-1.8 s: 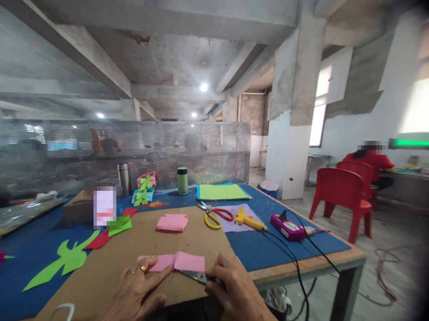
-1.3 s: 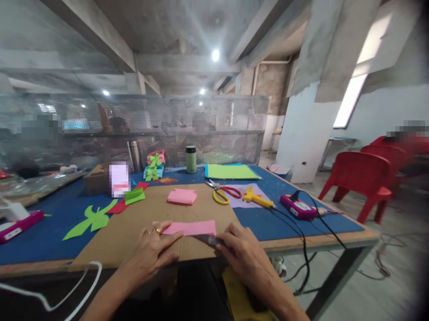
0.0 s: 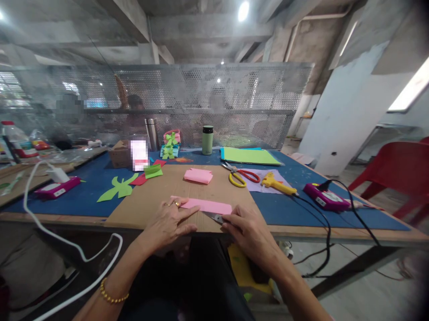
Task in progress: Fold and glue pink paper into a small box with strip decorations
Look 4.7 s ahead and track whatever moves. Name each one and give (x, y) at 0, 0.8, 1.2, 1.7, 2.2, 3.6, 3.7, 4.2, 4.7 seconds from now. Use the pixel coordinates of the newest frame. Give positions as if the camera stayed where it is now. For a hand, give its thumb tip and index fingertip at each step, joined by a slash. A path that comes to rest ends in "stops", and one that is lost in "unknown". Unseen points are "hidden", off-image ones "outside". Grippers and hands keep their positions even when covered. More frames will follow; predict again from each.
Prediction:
metal knife: (217, 218) (210, 216) (209, 215) (209, 214) (206, 213) (241, 228) (241, 228) (254, 223) (257, 223)
left hand: (195, 225)/(199, 207) (191, 220)/(195, 202) (180, 218)/(185, 209) (183, 211)/(189, 205) (181, 209)/(190, 204) (184, 212)/(188, 206) stops
right hand: (225, 222)/(221, 224) (216, 220)/(214, 222) (215, 218)/(212, 220) (215, 216)/(213, 219) (212, 217)/(209, 217) (251, 231)/(244, 231) (251, 230)/(244, 231) (263, 227)/(255, 225) (265, 226)/(258, 225)

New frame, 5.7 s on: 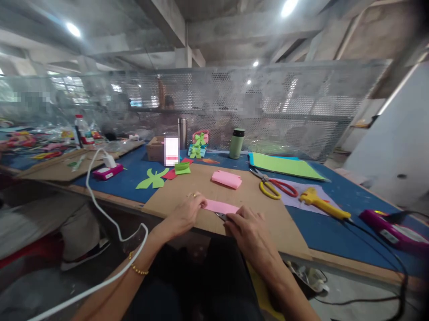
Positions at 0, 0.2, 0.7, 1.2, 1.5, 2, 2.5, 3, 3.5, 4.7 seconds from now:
metal knife: (223, 217) (222, 218) (224, 221) (219, 219) (217, 218) (212, 216) (210, 215) (253, 207) (300, 214) (309, 221)
narrow pink paper strip: (218, 207) (214, 207) (216, 208) (214, 207) (218, 208) (222, 207) (223, 206) (225, 215) (234, 219) (228, 226)
left hand: (198, 204)/(206, 208) (196, 203)/(201, 207) (195, 203)/(198, 206) (195, 204)/(199, 206) (193, 202)/(199, 205) (193, 199)/(200, 204) (195, 201)/(200, 204) (191, 199)/(198, 206) (221, 230)/(224, 210) (197, 216)/(208, 216)
right hand: (227, 222)/(226, 224) (227, 222)/(225, 223) (228, 224)/(226, 227) (225, 222)/(223, 225) (223, 221)/(219, 221) (218, 218)/(216, 222) (217, 217)/(214, 220) (261, 216)/(254, 211) (300, 219)/(297, 218) (251, 242)/(245, 231)

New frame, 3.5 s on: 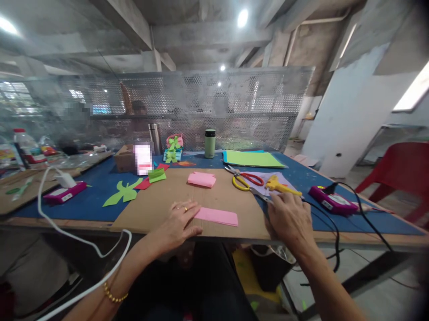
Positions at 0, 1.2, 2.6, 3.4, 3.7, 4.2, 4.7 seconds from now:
metal knife: (265, 199) (273, 205) stops
narrow pink paper strip: (212, 215) (205, 223) (211, 215) (209, 207) stops
wide pink paper strip: hidden (210, 230) (148, 196) stops
left hand: (200, 228)/(202, 209) (173, 220)/(185, 218) (186, 206)/(189, 209) (192, 203)/(193, 209) (191, 203)/(190, 208) stops
right hand: (267, 204)/(265, 203) (227, 234)/(222, 225) (235, 216)/(236, 220) (227, 207)/(228, 212) (227, 205)/(229, 210) stops

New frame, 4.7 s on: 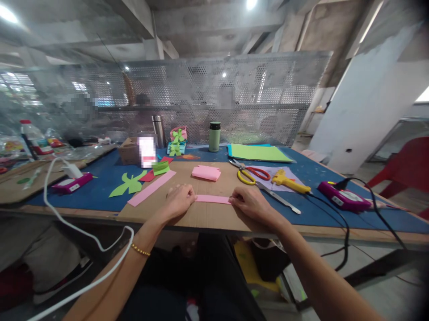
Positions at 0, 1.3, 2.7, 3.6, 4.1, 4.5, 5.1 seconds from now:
left hand: (193, 196)/(192, 200) (196, 202)/(215, 198) (178, 201)/(192, 197) (201, 200)/(201, 203) (201, 196)/(199, 201) (200, 192)/(199, 195) (198, 193)/(197, 194)
right hand: (231, 200)/(233, 202) (242, 196)/(237, 192) (210, 223)/(213, 205) (226, 208)/(228, 213) (230, 200)/(232, 205) (229, 194)/(228, 198) (230, 195)/(229, 197)

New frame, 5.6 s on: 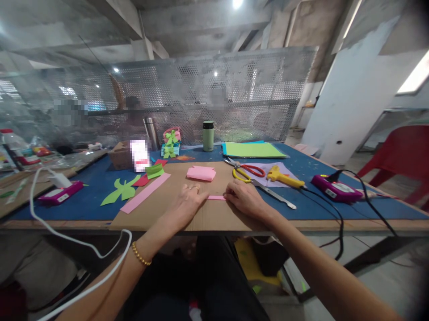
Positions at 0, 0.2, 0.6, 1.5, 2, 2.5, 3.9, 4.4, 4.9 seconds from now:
left hand: (200, 197)/(207, 196) (200, 199)/(215, 196) (203, 203)/(216, 196) (201, 205)/(212, 194) (210, 212)/(203, 198) (202, 209)/(192, 197) (241, 233)/(242, 204) (215, 211)/(215, 198) (216, 211)/(215, 198)
right hand: (226, 195)/(228, 196) (230, 194)/(232, 197) (213, 219)/(215, 198) (208, 219)/(214, 198) (208, 223)/(212, 199) (206, 222)/(212, 200) (217, 217)/(214, 199) (207, 220)/(214, 197) (237, 221)/(245, 210)

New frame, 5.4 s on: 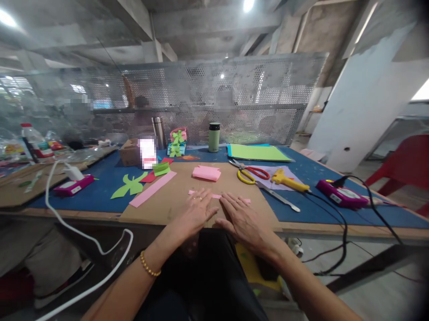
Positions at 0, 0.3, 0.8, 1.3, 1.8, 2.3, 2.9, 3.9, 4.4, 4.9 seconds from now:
narrow pink paper strip: (217, 196) (216, 197) (219, 197) (219, 197) (213, 196) (217, 196) (217, 185) (205, 183) (203, 183) (210, 189)
left hand: (216, 208)/(213, 195) (202, 206)/(194, 195) (225, 214)/(217, 196) (215, 212)/(202, 195) (216, 212)/(207, 195) (215, 201)/(207, 196) (204, 189)/(206, 194) (196, 190)/(198, 197) (197, 190)/(197, 200) (200, 193)/(198, 202)
right hand: (215, 221)/(217, 199) (215, 220)/(219, 199) (216, 222)/(217, 199) (239, 221)/(240, 209) (220, 210)/(220, 206) (232, 201)/(230, 202) (224, 185)/(226, 189) (228, 192)/(229, 200) (228, 193)/(231, 204) (228, 196)/(225, 201)

